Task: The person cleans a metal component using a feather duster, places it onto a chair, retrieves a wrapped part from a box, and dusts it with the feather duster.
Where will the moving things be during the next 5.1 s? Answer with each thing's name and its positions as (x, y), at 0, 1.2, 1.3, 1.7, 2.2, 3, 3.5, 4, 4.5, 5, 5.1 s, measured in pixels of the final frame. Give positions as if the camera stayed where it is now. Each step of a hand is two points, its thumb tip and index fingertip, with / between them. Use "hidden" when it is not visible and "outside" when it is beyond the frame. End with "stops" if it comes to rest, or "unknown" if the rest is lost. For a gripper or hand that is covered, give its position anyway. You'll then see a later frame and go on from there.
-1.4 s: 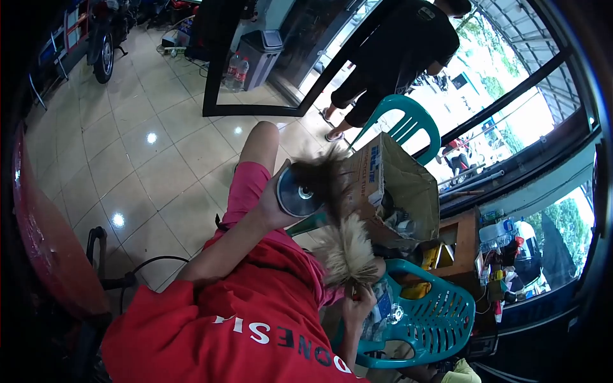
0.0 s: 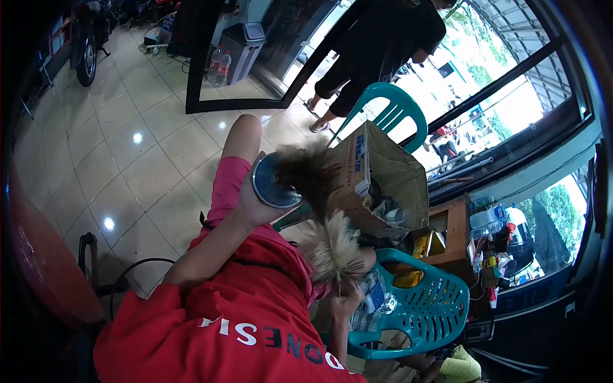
brown and cream feather duster: (328, 222) (342, 223) (316, 232) (326, 222) (341, 221) (336, 223) (348, 218) (328, 218) (340, 221) stops
round finned metal pulley: (279, 181) (278, 176) (273, 176) (284, 180) (293, 189) (289, 173) (292, 173) stops
left hand: (265, 153)/(298, 151) (264, 158)/(299, 154) (266, 156)/(303, 155) (269, 153)/(298, 151) (287, 163)/(302, 171) (269, 156)/(287, 160) (267, 158)/(288, 158) (270, 159)/(294, 159) (267, 159)/(292, 159) (268, 156)/(296, 157) (264, 158)/(292, 160)

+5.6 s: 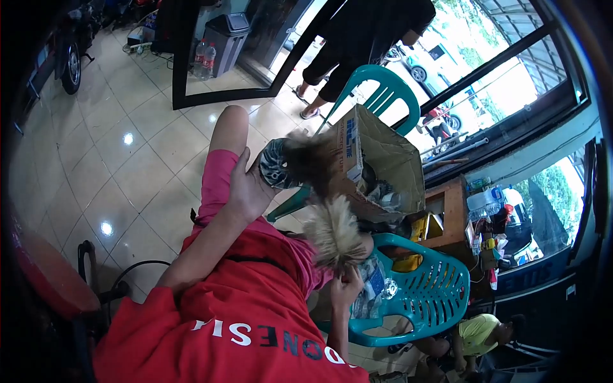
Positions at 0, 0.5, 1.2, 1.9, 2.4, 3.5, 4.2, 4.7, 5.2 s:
brown and cream feather duster: (329, 207) (306, 217) (331, 202) (337, 198) (314, 205) (330, 204) (310, 213) (334, 203) (305, 215)

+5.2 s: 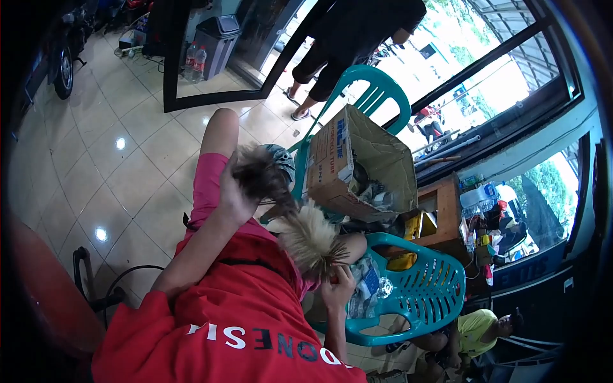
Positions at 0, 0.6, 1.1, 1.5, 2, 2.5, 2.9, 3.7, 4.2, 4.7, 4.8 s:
brown and cream feather duster: (297, 216) (296, 219) (325, 200) (317, 204) (283, 215) (286, 213) (285, 225) (277, 211) (283, 190) (321, 196) (325, 199)
round finned metal pulley: (274, 167) (279, 170) (274, 173) (268, 173) (239, 183) (242, 183) (240, 186) (242, 179) (247, 165) (333, 204) (339, 206)
left hand: (235, 152)/(265, 147) (238, 150)/(270, 150) (242, 154)/(275, 152) (231, 152)/(265, 155) (227, 156)/(253, 153) (243, 154)/(274, 149) (246, 159)/(275, 151) (249, 154)/(273, 152) (245, 133)/(272, 141) (315, 171)/(313, 149) (318, 171)/(318, 149)
right hand: (329, 270)/(333, 265) (329, 267)/(333, 265) (337, 263)/(341, 261) (336, 266)/(339, 261) (318, 274)/(321, 268) (316, 271)/(321, 267) (321, 272)/(326, 268) (311, 263)/(316, 258) (335, 259)/(343, 238) (338, 241)/(363, 220) (344, 242)/(367, 223)

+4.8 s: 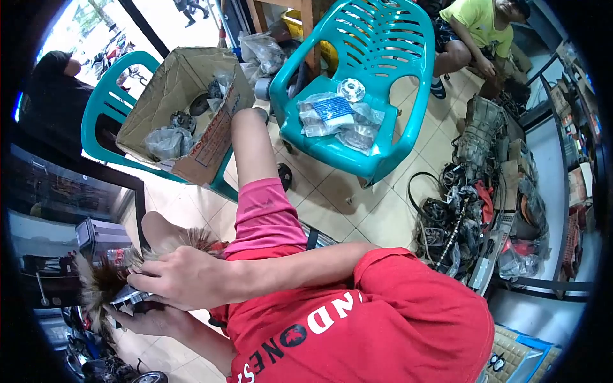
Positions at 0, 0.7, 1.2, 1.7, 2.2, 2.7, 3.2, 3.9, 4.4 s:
brown and cream feather duster: (151, 259) (147, 292) (138, 285) (132, 275) (134, 235) (156, 213) (183, 168) (247, 69) (230, 60)
round finned metal pulley: (132, 296) (353, 119) (371, 138) (358, 135) (368, 141) stops
left hand: (117, 305)/(109, 288) (106, 319)/(99, 305) (99, 312)/(92, 298) (99, 305)/(96, 287) (90, 262)/(91, 245) (102, 217)/(106, 208) (98, 177)/(107, 164) (145, 123)/(147, 119) (170, 148)/(174, 124)
right hand: (160, 296)/(137, 275) (358, 122)/(356, 126) (372, 137)/(373, 146) (350, 141)/(366, 134) (186, 213)/(179, 188) (195, 232)/(195, 217) (212, 204)/(211, 196) (230, 116)/(234, 126) (218, 108)/(225, 95)

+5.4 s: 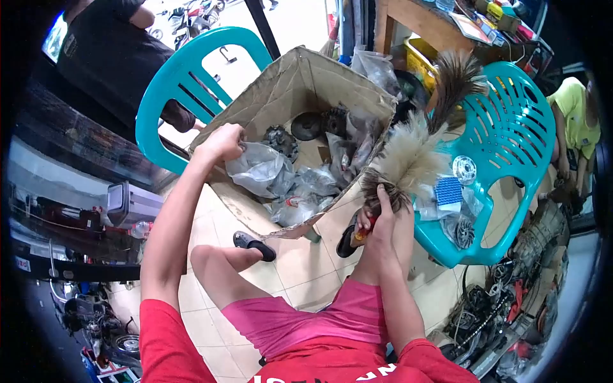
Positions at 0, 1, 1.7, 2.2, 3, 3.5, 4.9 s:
brown and cream feather duster: (420, 144) (407, 138) (378, 115) (273, 94) (281, 123) (229, 105) (198, 179)
round part wrapped in white plastic bag: (260, 169) (240, 117) (227, 157) (171, 181) (174, 216) (191, 224) (219, 281)
left hand: (238, 149)/(239, 143) (182, 99)/(184, 77) (94, 109)/(120, 79) (59, 133)/(68, 116) (102, 173)/(112, 156) (150, 300)/(113, 276) (192, 293)/(213, 266)
right hand: (382, 188)/(378, 197) (372, 195)/(373, 196) (291, 208)/(293, 198) (244, 207)/(256, 215) (248, 241)/(262, 253) (262, 253)/(268, 252) (228, 251)/(232, 261)

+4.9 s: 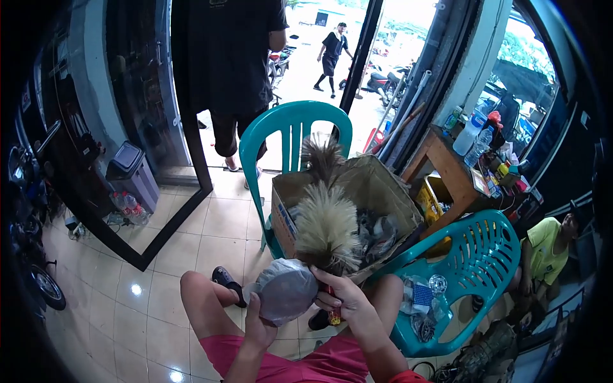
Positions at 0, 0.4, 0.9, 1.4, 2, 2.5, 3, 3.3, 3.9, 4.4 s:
brown and cream feather duster: (326, 209) (289, 222) (270, 287) (270, 284) (258, 288) (249, 300) (270, 284) (270, 285) (263, 286) (258, 288)
round part wrapped in white plastic bag: (285, 290) (268, 297) (218, 264) (230, 272) (226, 280) (232, 277) (232, 280) (232, 281) stops
left hand: (250, 291)/(273, 278) (233, 288)/(256, 274) (200, 260)/(217, 247) (211, 267)/(224, 258) (208, 277)/(216, 269) (217, 280)/(223, 271) stops
right hand: (318, 268)/(314, 277) (302, 280)/(300, 278) (298, 329)/(302, 324) (293, 322)/(297, 321) (282, 320)/(287, 319) (281, 323)/(288, 323) (287, 315)/(293, 316) (287, 315)/(292, 318) (284, 314)/(290, 316) (286, 315)/(288, 315)

